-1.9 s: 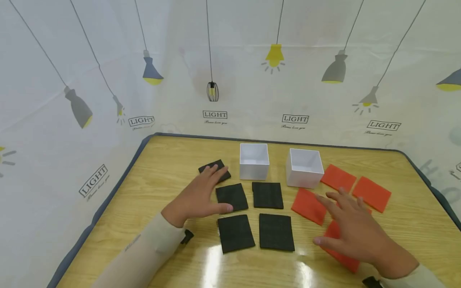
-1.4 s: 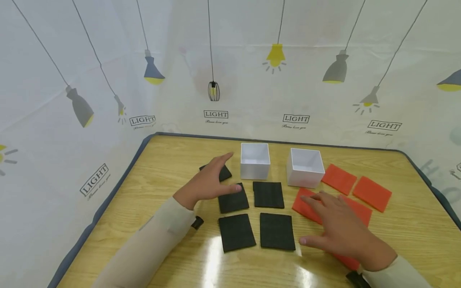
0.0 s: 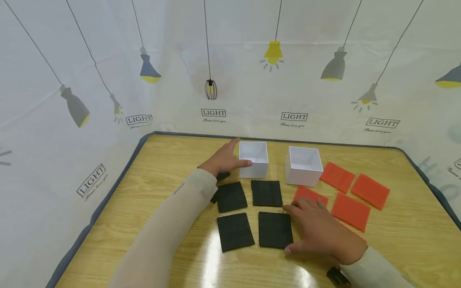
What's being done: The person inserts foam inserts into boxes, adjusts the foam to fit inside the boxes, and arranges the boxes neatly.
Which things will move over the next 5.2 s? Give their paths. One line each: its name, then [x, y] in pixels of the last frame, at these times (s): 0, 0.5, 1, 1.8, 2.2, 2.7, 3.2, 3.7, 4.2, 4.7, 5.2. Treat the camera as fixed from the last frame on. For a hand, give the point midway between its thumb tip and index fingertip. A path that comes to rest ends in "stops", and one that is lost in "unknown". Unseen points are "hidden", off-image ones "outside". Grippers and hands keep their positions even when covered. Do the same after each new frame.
black foam square: [275, 230] [275, 230] [275, 230] [276, 226] [277, 219] [277, 203] [274, 183] [270, 165] [260, 151] [254, 146] [253, 147]
right hand: [280, 225] [279, 228] [280, 228] [282, 222] [284, 216] [283, 201] [281, 183] [277, 166] [267, 153] [260, 148] [258, 148]

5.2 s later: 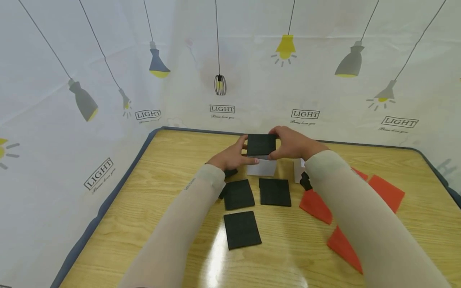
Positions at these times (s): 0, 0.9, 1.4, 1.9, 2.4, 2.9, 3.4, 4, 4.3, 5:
black foam square: [261, 145] [262, 147] [259, 148] [257, 148] [253, 149] stops
right hand: [267, 146] [268, 146] [263, 156] [261, 161] [255, 161] [253, 162] [260, 163] [256, 164] stops

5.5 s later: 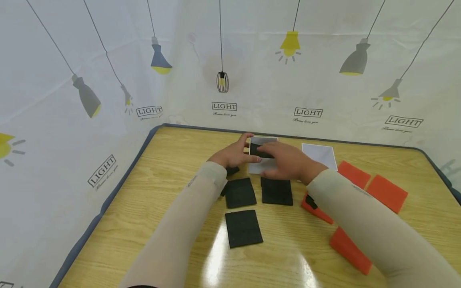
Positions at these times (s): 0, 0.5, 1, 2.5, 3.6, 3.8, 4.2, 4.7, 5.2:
right hand: [258, 161] [258, 170] [257, 188] [252, 211] [253, 223] stops

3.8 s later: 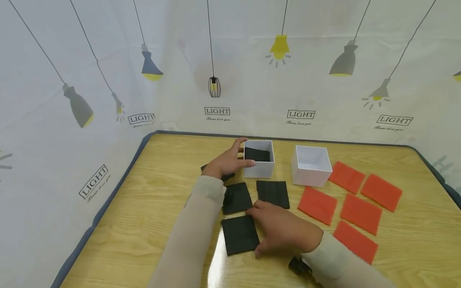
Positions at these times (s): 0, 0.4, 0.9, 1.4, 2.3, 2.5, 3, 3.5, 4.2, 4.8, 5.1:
black foam square: [241, 234] [241, 235] [240, 235] [241, 235] [245, 233] [247, 229] [252, 213] [258, 193] [263, 160] [260, 146] [259, 146]
right hand: [249, 228] [249, 229] [249, 229] [250, 228] [255, 220] [256, 217] [261, 204] [267, 188] [272, 158] [267, 144] [266, 143]

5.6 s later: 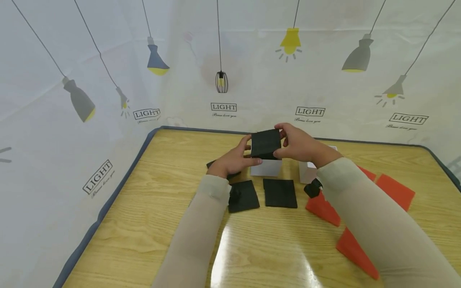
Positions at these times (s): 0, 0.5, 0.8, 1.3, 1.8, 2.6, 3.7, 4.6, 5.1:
black foam square: [266, 144] [267, 146] [266, 146] [264, 148] [259, 148] [257, 150] [264, 151] stops
right hand: [272, 140] [273, 144] [273, 146] [269, 148] [265, 160] [263, 163] [263, 160] [277, 183] [281, 188]

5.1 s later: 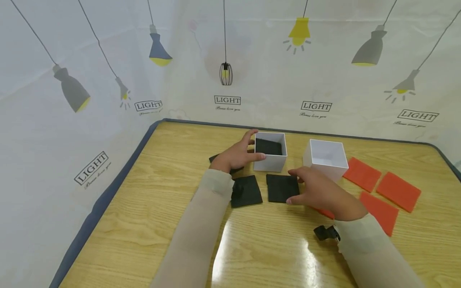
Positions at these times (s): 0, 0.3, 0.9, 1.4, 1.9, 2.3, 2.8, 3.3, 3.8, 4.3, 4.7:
black foam square: [283, 189] [283, 189] [284, 188] [283, 189] [283, 189] [282, 189] [281, 191] [281, 189] [282, 188] [281, 185] [281, 178]

